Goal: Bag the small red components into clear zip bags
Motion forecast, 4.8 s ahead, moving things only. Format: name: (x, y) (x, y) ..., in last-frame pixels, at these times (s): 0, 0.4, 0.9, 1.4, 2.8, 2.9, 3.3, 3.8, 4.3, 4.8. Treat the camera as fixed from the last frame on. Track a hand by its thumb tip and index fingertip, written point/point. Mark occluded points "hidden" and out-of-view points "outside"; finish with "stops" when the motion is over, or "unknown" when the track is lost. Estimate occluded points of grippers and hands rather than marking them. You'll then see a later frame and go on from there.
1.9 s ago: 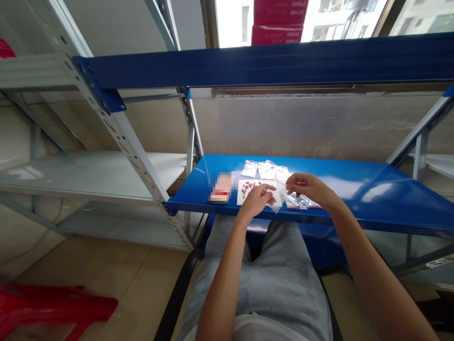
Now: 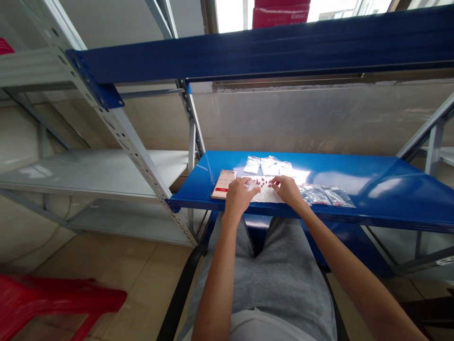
clear zip bag: (252, 186) (252, 187) (253, 188) (254, 188) (257, 190) stops
left hand: (259, 187)/(252, 180) (260, 188)/(256, 183) (261, 189)/(256, 182) (263, 192)/(257, 182) (267, 195)/(263, 184) stops
right hand: (272, 184)/(271, 185) (272, 185)/(271, 185) (272, 184)/(271, 185) (273, 181)/(273, 183) (270, 184)/(268, 184) (270, 184)/(268, 185) (270, 179)/(268, 181) (267, 184)/(262, 186) (273, 185)/(269, 185) (273, 182)/(270, 183)

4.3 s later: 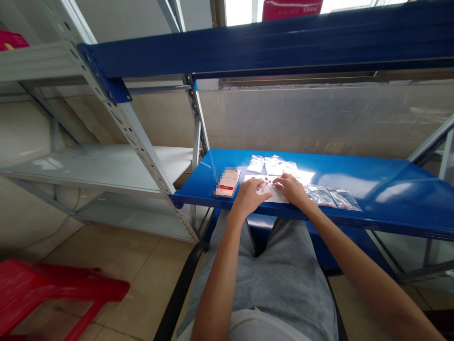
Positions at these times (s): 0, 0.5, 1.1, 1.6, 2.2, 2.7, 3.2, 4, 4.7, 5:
clear zip bag: (262, 189) (263, 191) (268, 191) (268, 191) (260, 197) (258, 197) stops
right hand: (277, 184)/(273, 184) (277, 181)/(275, 183) (275, 183)/(276, 188) (275, 184)/(275, 190) (282, 180)/(284, 183) (280, 183)/(277, 183) (278, 182)/(274, 183) (266, 182)/(266, 187) (281, 181)/(279, 181) (280, 181)/(278, 182)

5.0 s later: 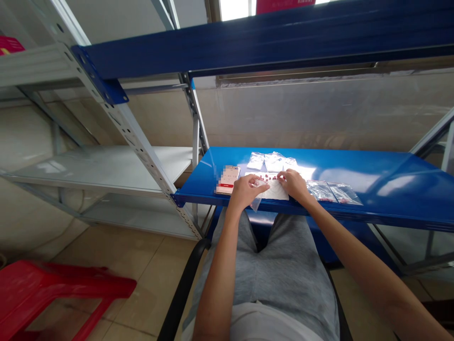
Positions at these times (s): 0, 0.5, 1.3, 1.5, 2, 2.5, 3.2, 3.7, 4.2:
clear zip bag: (256, 195) (258, 195) (258, 196) (257, 195) (256, 193) (256, 194) (258, 195) (260, 193) (265, 191)
small red component: (278, 178) (277, 174) (267, 182) hidden hidden hidden hidden hidden hidden
small red component: hidden hidden hidden hidden hidden (279, 178) (273, 173) (268, 182) hidden
right hand: (280, 177)/(278, 178) (278, 173)/(276, 175) (269, 180)/(269, 187) (277, 174)/(275, 177) (278, 178)/(276, 178) (281, 177)/(279, 177) (274, 173)/(274, 177) (267, 181)/(277, 192) (271, 184)/(274, 187)

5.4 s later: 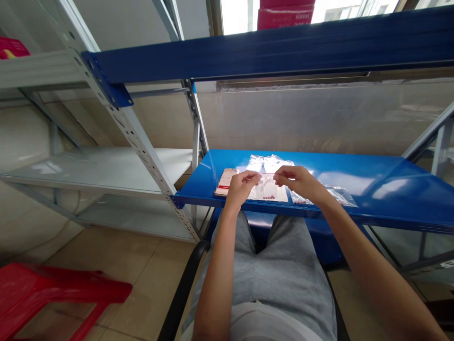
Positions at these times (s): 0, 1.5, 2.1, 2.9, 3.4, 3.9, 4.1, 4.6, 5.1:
left hand: (261, 175)/(261, 176) (263, 179)/(262, 184) (263, 179)/(263, 181) (264, 180)/(264, 183) (265, 181)/(265, 184) stops

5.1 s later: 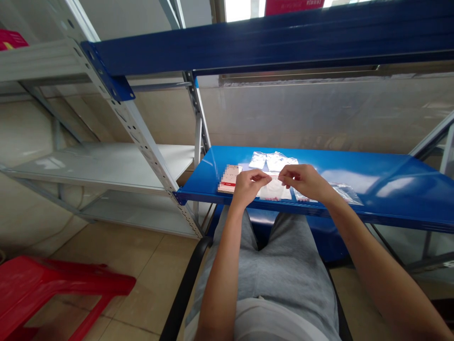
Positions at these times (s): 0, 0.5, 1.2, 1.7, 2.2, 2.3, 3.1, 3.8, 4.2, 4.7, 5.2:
clear zip bag: (273, 188) (277, 188) (316, 177) (376, 181) (374, 191) (373, 191) stops
clear zip bag: hidden hidden hidden (294, 164) (294, 164) (294, 164) (295, 164) (305, 165) (289, 171) (292, 178) (292, 176)
left hand: (272, 178)/(271, 182) (275, 179)/(275, 182) (300, 172)/(299, 171) (356, 180)/(351, 176) (364, 182)/(353, 173) (359, 179)/(354, 177) (292, 171)/(295, 171) (302, 171)/(306, 169) (287, 176)/(281, 169) (284, 184)/(284, 181) (282, 181)/(282, 181)
right hand: (280, 179)/(282, 184) (279, 178)/(281, 184) (309, 186)/(305, 186) (374, 189)/(374, 188) (376, 197)/(376, 196) (374, 193)/(376, 193) (306, 175)/(303, 172) (309, 161)/(317, 153) (296, 164)/(297, 158) (297, 166)/(296, 168) (298, 164)/(302, 170)

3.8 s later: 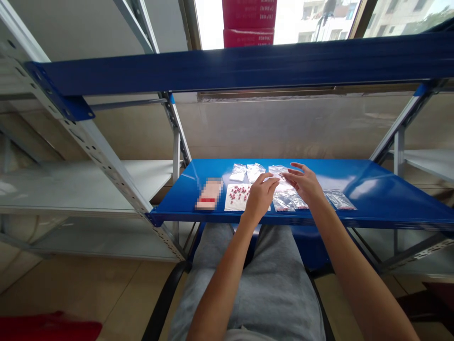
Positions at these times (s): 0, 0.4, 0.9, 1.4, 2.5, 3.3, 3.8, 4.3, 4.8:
clear zip bag: (279, 177) (264, 185) (267, 192) (267, 190) (262, 209) (253, 198) (246, 194) (243, 195) (230, 192)
left hand: (276, 184)/(281, 181) (262, 190)/(257, 183) (260, 198)/(261, 194) (258, 196)/(258, 195) (260, 199)/(260, 199) (263, 207)/(255, 181) (251, 199)/(248, 176) (251, 198)/(245, 178) (238, 197)/(231, 180)
right hand: (282, 173)/(290, 165) (269, 178)/(271, 172) (270, 180)/(271, 181) (270, 178)/(276, 183) (262, 201)/(261, 201) (256, 196)/(260, 198) (246, 196)/(251, 197) (245, 197)/(249, 199) (263, 187)/(262, 188)

